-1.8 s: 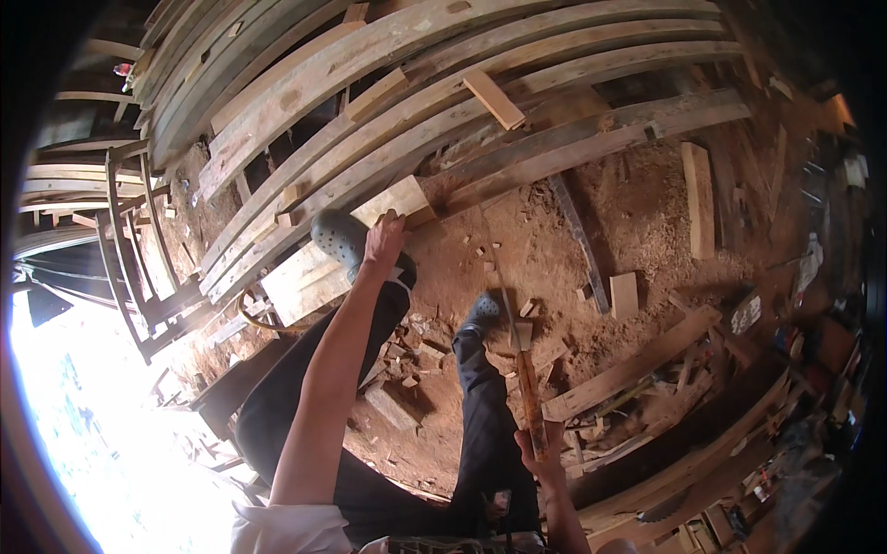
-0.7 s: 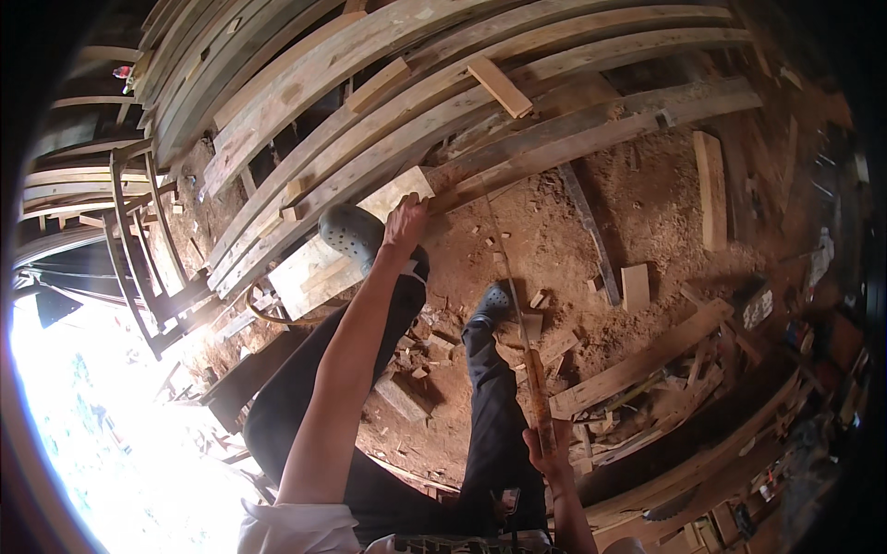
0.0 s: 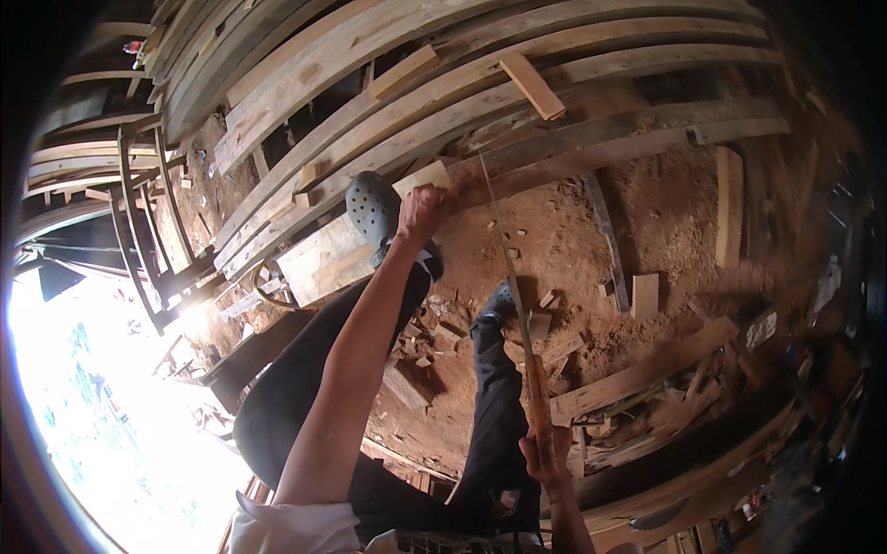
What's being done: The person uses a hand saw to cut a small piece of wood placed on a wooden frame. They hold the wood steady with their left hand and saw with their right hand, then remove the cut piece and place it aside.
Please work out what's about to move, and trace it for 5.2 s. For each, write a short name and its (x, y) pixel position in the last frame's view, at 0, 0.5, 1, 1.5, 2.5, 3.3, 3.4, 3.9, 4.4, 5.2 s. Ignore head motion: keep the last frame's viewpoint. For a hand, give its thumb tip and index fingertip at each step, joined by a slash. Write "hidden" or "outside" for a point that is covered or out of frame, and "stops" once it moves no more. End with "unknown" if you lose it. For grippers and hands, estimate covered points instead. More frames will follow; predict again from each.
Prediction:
hand saw with wooden handle: (529, 357) (522, 350) (533, 346) (523, 353) (518, 339) (506, 331) (516, 340) (514, 333) (516, 326) (514, 322)
left hand: (450, 194)/(443, 197) (439, 175)/(441, 187) (446, 181)/(448, 192) stops
right hand: (521, 437)/(528, 431) (524, 426)/(528, 409) (537, 444)/(540, 421) (511, 458)/(517, 445) (515, 437)/(522, 434) (507, 423)/(513, 424) (507, 425)/(511, 421) (513, 422)/(513, 400) (519, 412)/(520, 395) (518, 417)/(515, 394)

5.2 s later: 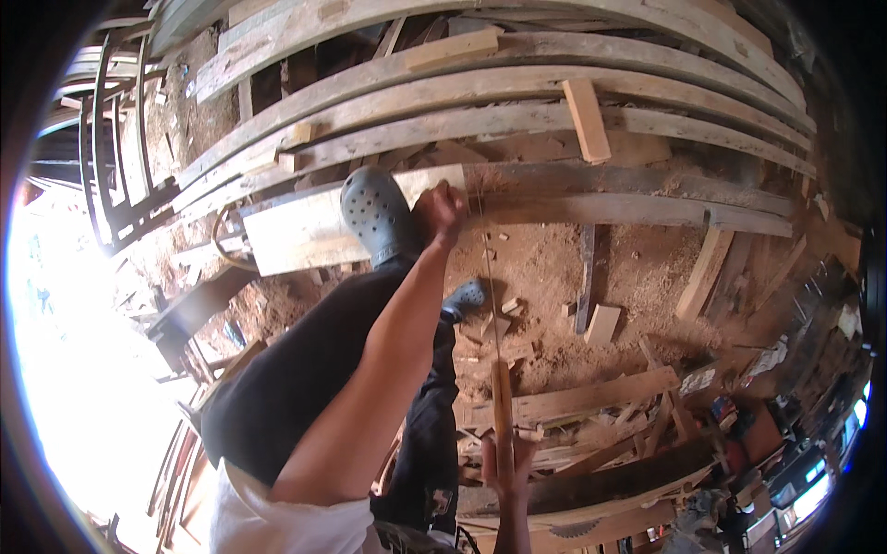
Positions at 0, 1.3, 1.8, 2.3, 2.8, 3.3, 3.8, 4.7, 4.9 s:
hand saw with wooden handle: (499, 360) (508, 358) (515, 375) (507, 345) (522, 367) (512, 350) (504, 315) (504, 303) (524, 373)
right hand: (486, 449)/(489, 431) (492, 447)/(506, 416) (503, 469)/(513, 457) (508, 455)/(506, 431) (496, 477)/(509, 460) (497, 443)/(515, 425) (490, 434)/(506, 426) (488, 407)/(497, 395) (502, 471)/(519, 463)

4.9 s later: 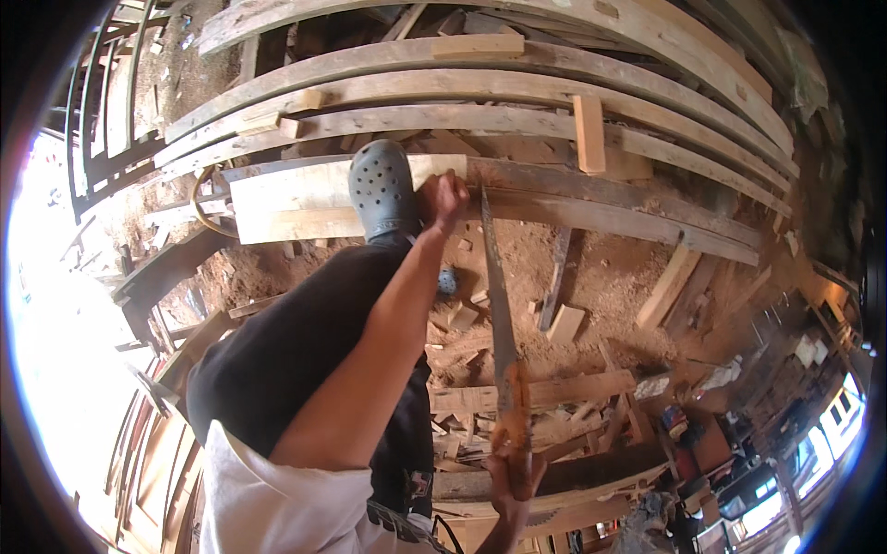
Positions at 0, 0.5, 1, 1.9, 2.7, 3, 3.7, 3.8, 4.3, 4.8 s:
hand saw with wooden handle: (507, 360) (503, 374) (498, 367) (493, 312) (490, 303) (501, 355) (503, 345) (503, 343) (484, 323) (487, 367)
right hand: (484, 453)/(499, 445) (484, 476)/(495, 468) (475, 463)/(487, 459) (471, 408)/(478, 407) (469, 411)/(481, 399) (481, 449)/(491, 435) (478, 437)/(486, 436) (475, 434)/(486, 434) (460, 415)/(470, 416) (464, 459)/(477, 461)

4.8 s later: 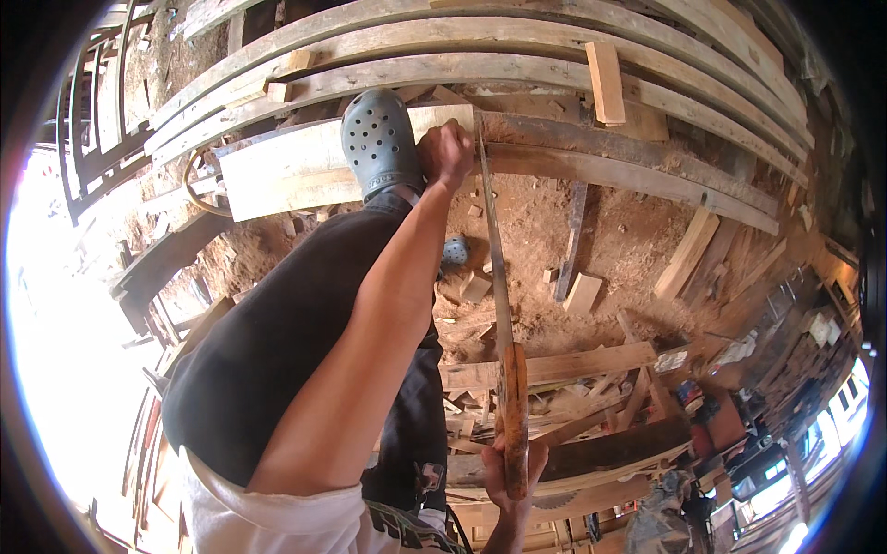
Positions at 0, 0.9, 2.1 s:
hand saw with wooden handle: (506, 339) (498, 347) (498, 308)
right hand: (483, 446)/(498, 448) (474, 452)/(485, 457) (476, 406)/(485, 414)

